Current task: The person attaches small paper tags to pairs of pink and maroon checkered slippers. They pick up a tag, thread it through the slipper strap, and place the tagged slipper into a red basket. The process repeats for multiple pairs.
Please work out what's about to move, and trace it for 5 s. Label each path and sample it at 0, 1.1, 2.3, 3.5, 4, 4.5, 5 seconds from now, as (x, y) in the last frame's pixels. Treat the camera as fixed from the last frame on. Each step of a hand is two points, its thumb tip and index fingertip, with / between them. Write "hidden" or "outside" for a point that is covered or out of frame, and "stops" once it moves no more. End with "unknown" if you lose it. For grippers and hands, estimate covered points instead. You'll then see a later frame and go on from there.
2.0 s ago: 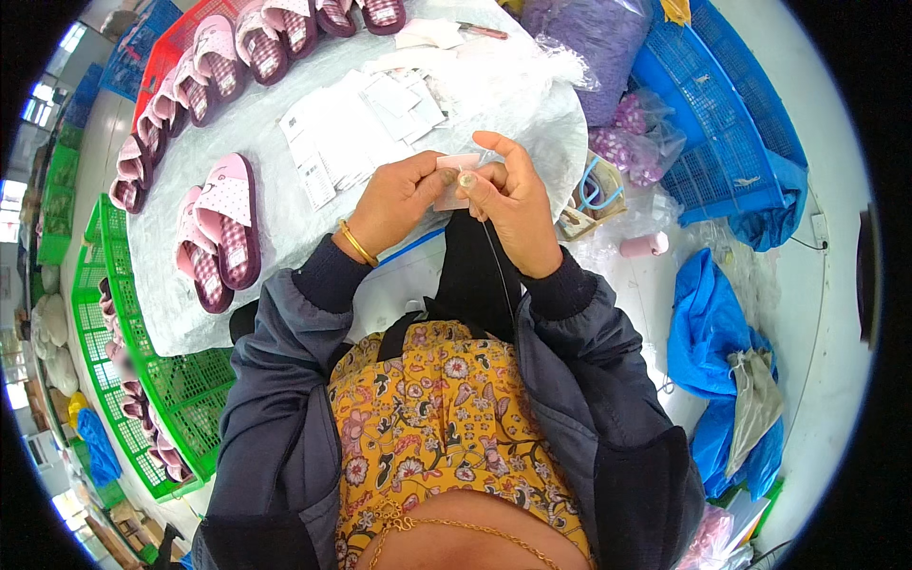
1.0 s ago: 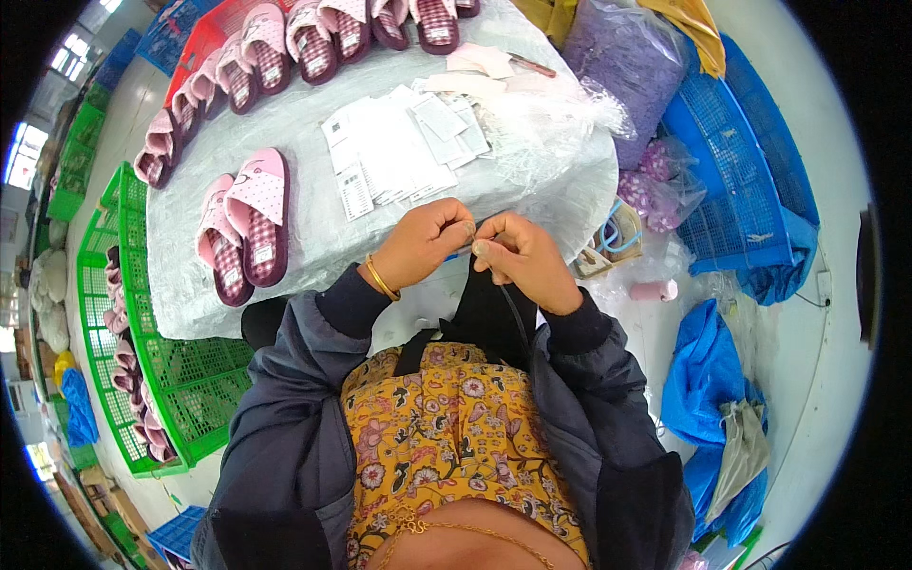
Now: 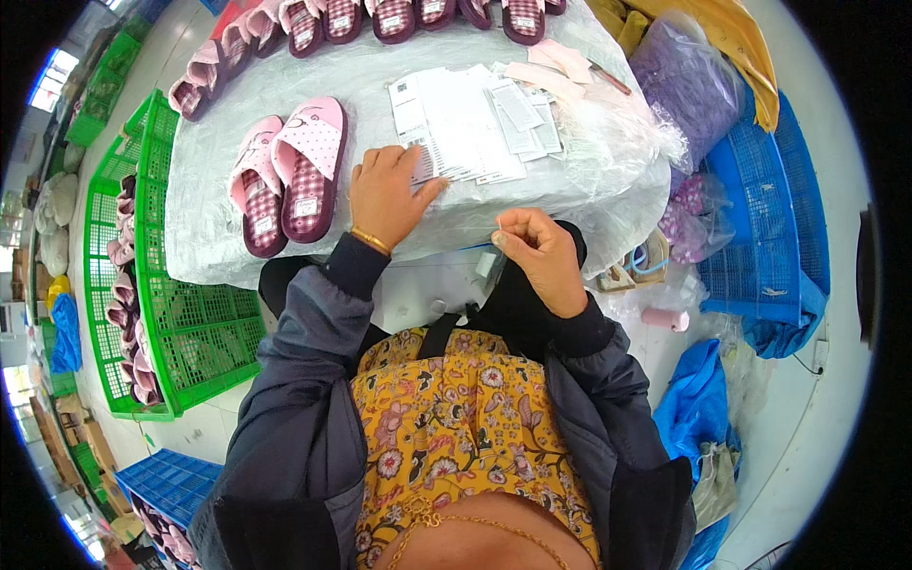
small pale pink tag: (486, 265) hidden hidden (475, 296) hidden hidden hidden
long white QR-code tag: (422, 157) (434, 218) (442, 267) (440, 283) (438, 289) (506, 271) hidden
thin plastic tag string: (496, 242) (458, 192) (466, 242) (457, 259) (452, 253) (492, 240) (505, 244)
left hand: (432, 178)/(416, 154) (417, 255)/(425, 237) (442, 242)/(441, 229) (446, 250)/(446, 254) (436, 241)/(433, 245) (493, 106)/(475, 84) (491, 94)/(475, 92)
right hand: (498, 236)/(499, 223) (459, 192)/(457, 188) (472, 242)/(473, 233) (459, 263)/(462, 253) (458, 270)/(463, 243) (494, 243)/(495, 232) (506, 243)/(508, 233)

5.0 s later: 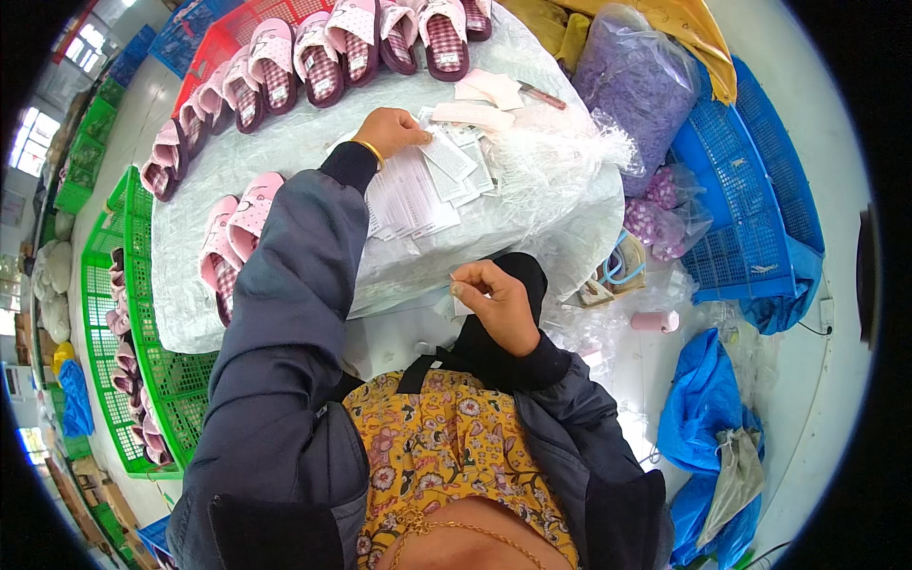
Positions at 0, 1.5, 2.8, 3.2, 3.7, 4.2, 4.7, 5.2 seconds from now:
small pale pink tag: hidden (394, 327) (391, 331) (370, 367) hidden hidden hidden hidden
long white QR-code tag: hidden (423, 297) (417, 315) (405, 342) (387, 316) (441, 293) hidden hidden
small white printed tag: (439, 145) (412, 234) (394, 280) (379, 311) (373, 331) (418, 303) (452, 286) (450, 282)
long pink paper tag: (467, 114) (467, 114) (467, 114) (467, 114) (467, 114) (467, 114) (463, 118) (448, 112)
thin plastic tag string: (455, 289) (406, 284) (401, 294) (368, 325) (386, 295) (433, 258) (461, 262) (462, 261)
left hand: (428, 139)/(414, 139) (390, 240)/(389, 229) (390, 278)/(398, 274) (366, 292)/(370, 292) (374, 282)/(377, 282) (425, 232)/(429, 230) (428, 120)/(423, 110) (424, 119)/(410, 114)
right hand: (455, 289)/(456, 278) (406, 256)/(418, 224) (402, 289)/(407, 266) (392, 314)/(402, 281) (389, 295)/(391, 287) (436, 265)/(433, 258) (463, 268)/(459, 259) (466, 266)/(462, 259)

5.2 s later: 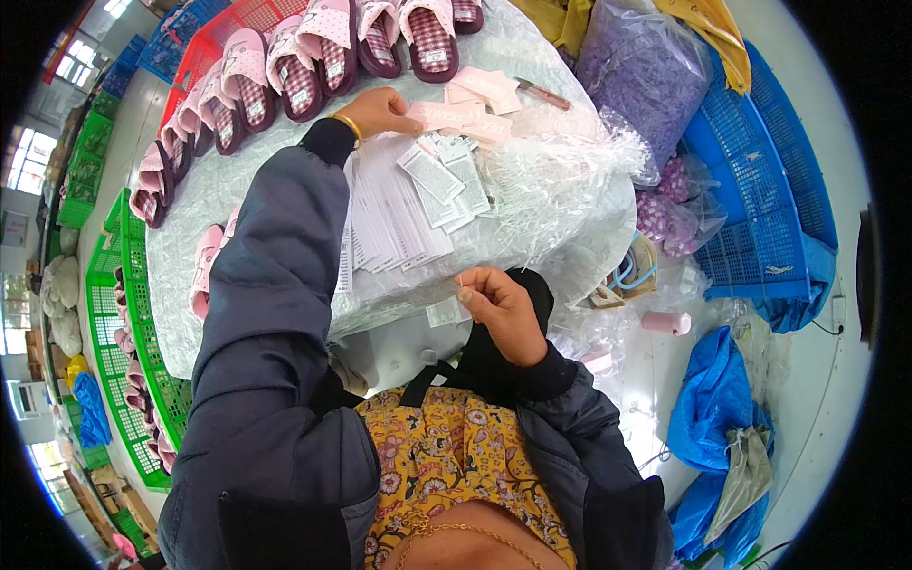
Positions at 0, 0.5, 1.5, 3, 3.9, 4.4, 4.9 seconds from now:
pink checkered slipper, left foot: (205, 271) (205, 271) (205, 271) (205, 271) (205, 271) (205, 271) (259, 299)
pink checkered slipper, right foot: (232, 224) (232, 224) (232, 224) (232, 224) (232, 224) (232, 224) (260, 283)
small pale pink tag: hidden hidden hidden (380, 352) (343, 377) (359, 395) (273, 413)
long white QR-code tag: hidden hidden hidden (412, 328) (381, 357) (411, 410) (313, 445)
small white printed tag: (446, 312) (448, 311) (448, 312) (376, 338) (379, 378) (382, 400) (294, 424)
long pink paper tag: (440, 115) (444, 94) (446, 97) (366, 281) (339, 380) (355, 421) (244, 427)
thin plastic tag string: (459, 288) (462, 287) (460, 289) (401, 297) (359, 324) (367, 370) (285, 393)
left hand: (415, 125)/(400, 119) (423, 104)/(402, 104) (428, 120)/(421, 117) (367, 251)/(369, 240) (348, 325)/(345, 318) (219, 296)/(225, 273) (248, 266)/(249, 258)
right hand: (462, 294)/(458, 285) (466, 290)/(462, 283) (463, 296)/(460, 287) (402, 282)/(402, 265) (368, 330)/(369, 317) (358, 361)/(359, 351) (282, 386)/(285, 378)

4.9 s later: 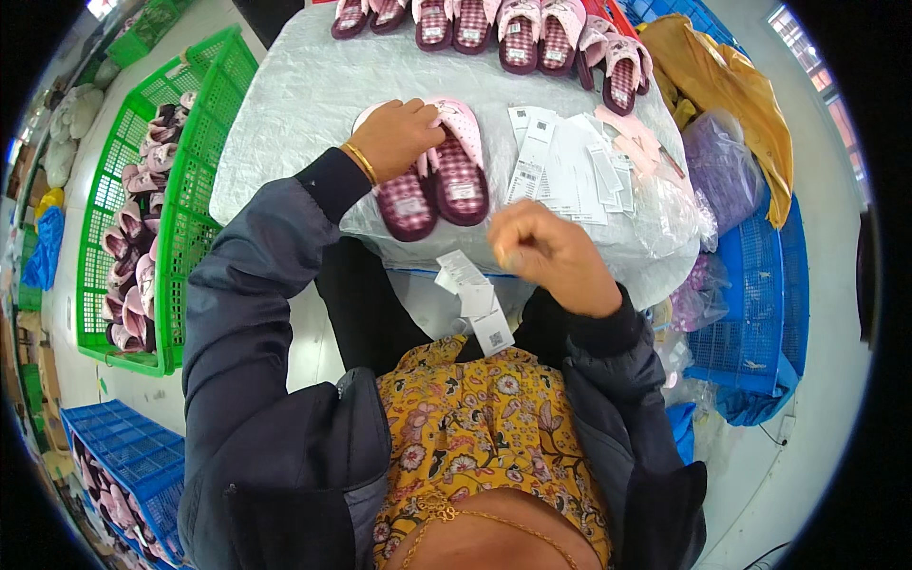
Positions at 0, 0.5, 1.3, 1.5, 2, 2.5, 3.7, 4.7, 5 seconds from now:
pink checkered slipper, left foot: (399, 182) (415, 187) (415, 193) (415, 192) (409, 189) (409, 189) (417, 192) (418, 182) (416, 184)
pink checkered slipper, right foot: (456, 161) (463, 155) (463, 153) (461, 150) (453, 145) (460, 145) (457, 139) (459, 139) (466, 156)
long white QR-code tag: (490, 328) (452, 270) (453, 272) (455, 272) (454, 270) (455, 266) (458, 262) (461, 263) (457, 269)
thin plastic tag string: (492, 261) (451, 172) (450, 172) (449, 171) (448, 167) (447, 164) (438, 177) hidden hidden
left hand: (421, 145)/(428, 138) (440, 150)/(438, 144) (436, 153)/(446, 150) (437, 161)/(444, 156) (431, 150)/(430, 148) (445, 144)/(444, 136) (419, 185)/(428, 159) (419, 160)/(426, 148) (422, 144)/(417, 142)
right hand: (500, 252)/(499, 246) (459, 169)/(469, 156) (455, 173)/(464, 159) (452, 170)/(464, 161) (443, 161)/(456, 153) (450, 153)/(450, 153) (446, 179)/(448, 165) (455, 182)/(459, 163) (460, 291)/(452, 237)

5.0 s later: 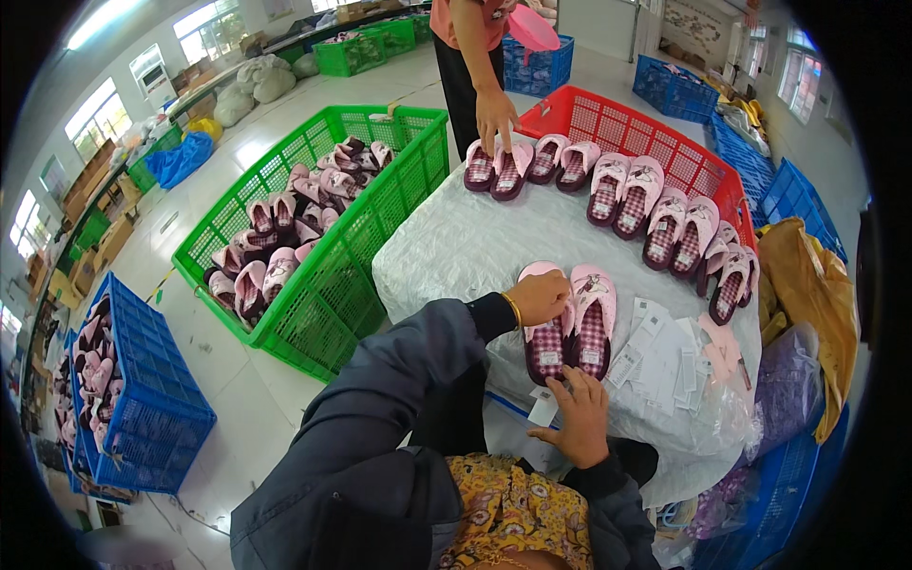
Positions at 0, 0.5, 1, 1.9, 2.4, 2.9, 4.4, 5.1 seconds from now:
long white QR-code tag: (543, 409) (544, 408) (535, 388) (543, 397) (572, 396) (592, 403) (594, 342) (604, 318)
long pink paper tag: hidden hidden (554, 405) (543, 410) (570, 417) (594, 413) (597, 364) (588, 350)
thin plastic tag string: hidden hidden hidden hidden (568, 346) (577, 337) (595, 333) (590, 323)
left hand: (563, 302)/(560, 298) (559, 303)/(558, 295) (561, 299)/(554, 295) (561, 300)/(555, 295) (561, 300)/(556, 294) (562, 302)/(558, 300) (582, 321)/(579, 318) (580, 320)/(583, 317)
right hand: (540, 425)/(556, 382) (556, 403)/(563, 376) (570, 404)/(593, 390) (558, 399)/(579, 391) (580, 397)/(575, 391) (605, 385)/(593, 387) (615, 354)/(617, 348) (599, 329)/(610, 320)

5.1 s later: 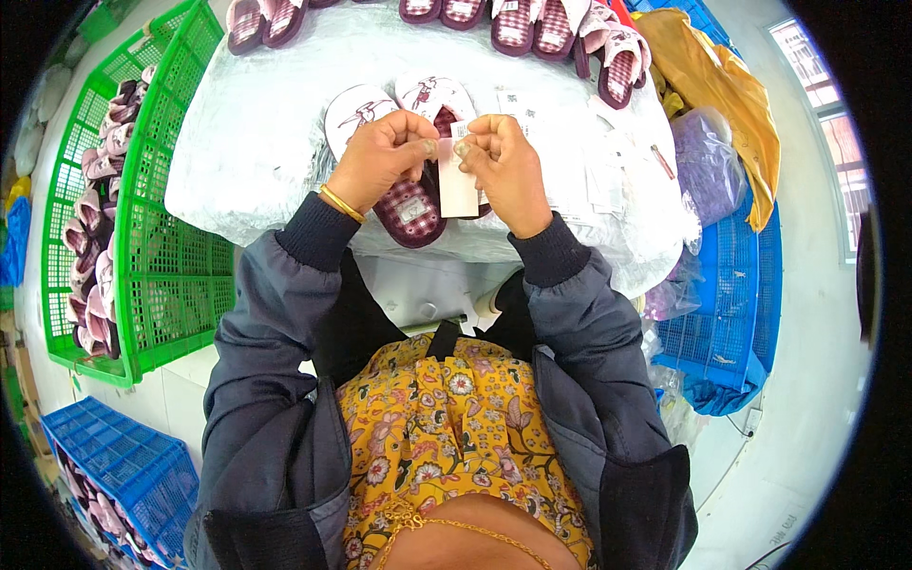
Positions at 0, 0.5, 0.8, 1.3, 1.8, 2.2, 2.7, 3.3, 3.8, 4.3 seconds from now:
long pink paper tag: (457, 180) (455, 188) (454, 188) (454, 188) (453, 188) (450, 187) (449, 187) (446, 190) (449, 182) (453, 200)
left hand: (432, 146)/(435, 140) (439, 154)/(444, 151) (438, 156)/(442, 154) (439, 159)/(443, 155) (438, 159)/(444, 154) (438, 158)/(445, 154) (437, 161)/(444, 156) (440, 165)/(435, 157) (415, 156)/(412, 146) (347, 142)/(343, 138)
right hand: (462, 149)/(473, 132) (453, 156)/(465, 143) (452, 161)/(466, 143) (455, 161)/(472, 142) (462, 167)/(470, 146) (464, 159)/(471, 137) (460, 161)/(466, 141) (452, 164)/(452, 151) (456, 167)/(468, 147) (426, 152)/(435, 117)

